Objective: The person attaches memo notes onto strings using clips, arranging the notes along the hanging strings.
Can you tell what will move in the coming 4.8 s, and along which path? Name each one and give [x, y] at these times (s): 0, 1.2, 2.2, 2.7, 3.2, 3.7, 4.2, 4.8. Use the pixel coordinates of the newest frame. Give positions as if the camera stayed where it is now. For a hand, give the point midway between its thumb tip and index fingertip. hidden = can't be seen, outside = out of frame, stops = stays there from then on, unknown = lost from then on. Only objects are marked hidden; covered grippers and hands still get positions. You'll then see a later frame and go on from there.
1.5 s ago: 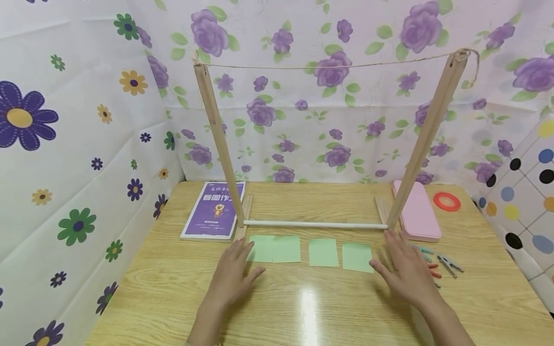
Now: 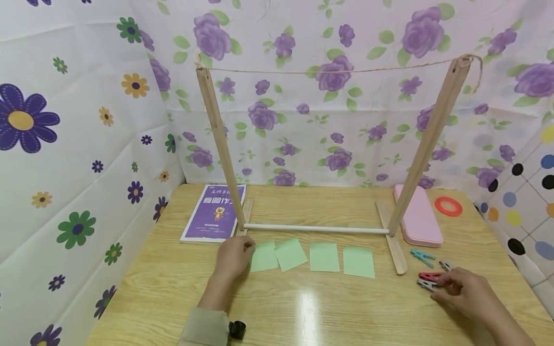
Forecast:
green memo note: [264, 256] [256, 224] [254, 207] [253, 201] [257, 198] [248, 180] [244, 158] [237, 137]
gray clothespin: [427, 284] [425, 264] [391, 230] [372, 202] [343, 171] [321, 128] [307, 102] [282, 54]
left hand: [252, 245] [245, 226] [239, 211] [239, 202] [243, 197] [237, 184] [229, 169] [220, 148]
right hand: [426, 287] [426, 253] [393, 222] [371, 195] [344, 163] [322, 120] [308, 98] [287, 44]

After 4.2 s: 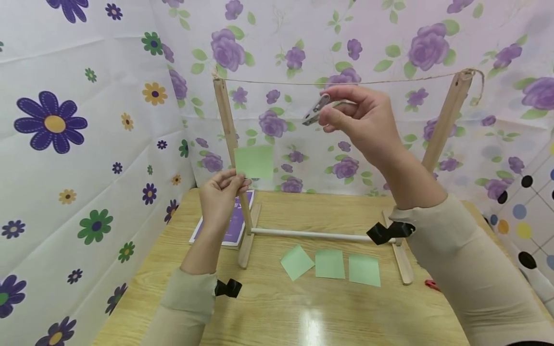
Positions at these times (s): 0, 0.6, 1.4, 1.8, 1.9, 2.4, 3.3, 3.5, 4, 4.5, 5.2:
green memo note: [255, 162] [249, 142] [249, 129] [246, 119] [247, 118] [245, 111] [243, 109] [243, 109] [234, 115] stops
gray clothespin: [316, 111] [295, 67] [265, 66] [253, 70] [250, 71] [243, 78] [240, 82] [239, 88] stops
left hand: [240, 172] [232, 153] [231, 140] [227, 132] [227, 131] [225, 125] [222, 123] [222, 123] [219, 130] [229, 152] [245, 210]
right hand: [317, 107] [298, 58] [263, 52] [249, 55] [247, 58] [238, 65] [232, 65] [236, 46] [254, 109] [305, 164] [357, 214]

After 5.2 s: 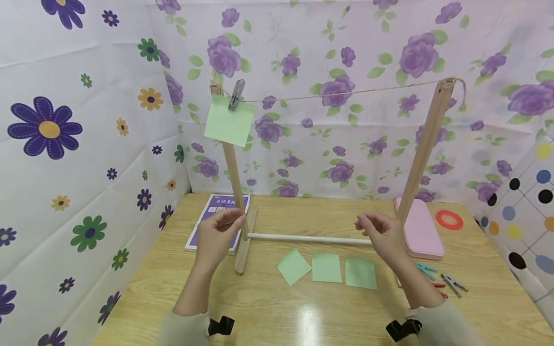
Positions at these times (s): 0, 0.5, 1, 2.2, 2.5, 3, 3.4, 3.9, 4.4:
green memo note: [293, 267] [293, 267] [293, 267] [293, 265] [290, 265] [283, 259] [278, 247] [280, 236] [278, 232]
red clothespin: [440, 287] [440, 287] [440, 287] [428, 283] [427, 280] [430, 272] [434, 261] [433, 251] [423, 244]
left hand: [242, 214] [254, 234] [268, 247] [280, 263] [276, 263] [271, 255] [268, 242] [269, 237] [267, 234]
right hand: [352, 216] [380, 238] [411, 254] [432, 291] [433, 290] [432, 278] [436, 264] [431, 255] [424, 248]

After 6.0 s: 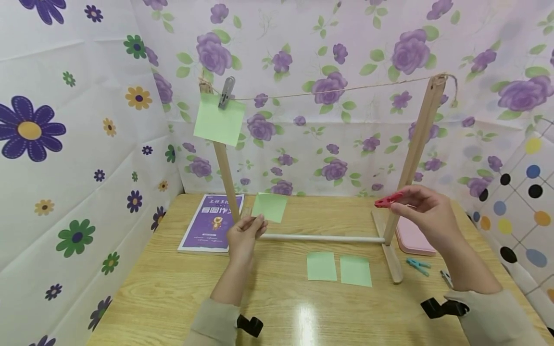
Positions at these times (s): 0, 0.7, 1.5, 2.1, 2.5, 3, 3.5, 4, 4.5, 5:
green memo note: [269, 208] [270, 190] [272, 168] [273, 150] [273, 143] [276, 134] [275, 132] [275, 129] [274, 125] [274, 123]
red clothespin: [388, 201] [374, 178] [348, 155] [330, 132] [309, 99] [283, 87] [276, 90] [275, 91] [275, 94] [274, 99]
left hand: [260, 214] [260, 199] [260, 179] [262, 163] [262, 157] [264, 149] [264, 146] [264, 144] [262, 140] [262, 140]
right hand: [388, 201] [375, 175] [349, 153] [331, 130] [312, 95] [281, 76] [270, 79] [270, 80] [270, 84] [268, 90]

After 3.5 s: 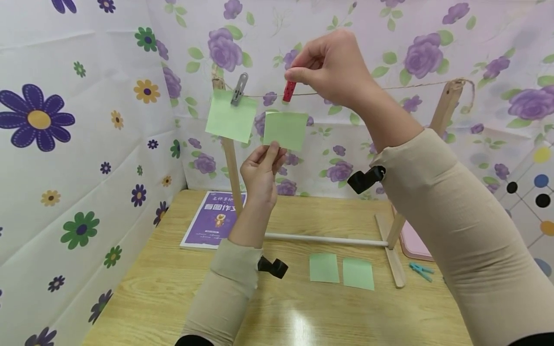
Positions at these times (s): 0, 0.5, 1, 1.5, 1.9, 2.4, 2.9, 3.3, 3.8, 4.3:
red clothespin: [289, 88] [289, 90] [289, 92] [288, 97] [288, 97] [289, 97] [286, 102] stops
left hand: [274, 145] [274, 143] [272, 139] [273, 138] [272, 139] [273, 140] [274, 140] [275, 145] [277, 163] [286, 208]
right hand: [285, 77] [285, 78] [284, 82] [283, 89] [282, 91] [282, 88] [295, 89] [318, 135] [331, 195] [357, 226]

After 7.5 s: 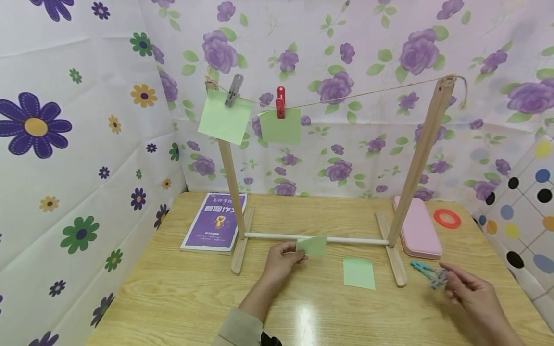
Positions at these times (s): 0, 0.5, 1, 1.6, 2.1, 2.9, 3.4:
green memo note: [313, 246] [317, 243] [317, 231] [309, 210] [310, 193] [318, 162] [327, 154]
gray clothespin: [440, 280] [437, 267] [438, 253] [431, 219] [420, 188] [389, 125] [368, 109]
left hand: [301, 247] [301, 242] [302, 235] [293, 216] [294, 199] [300, 173] [308, 167]
right hand: [435, 265] [439, 257] [440, 247] [434, 216] [425, 179] [390, 122] [370, 105]

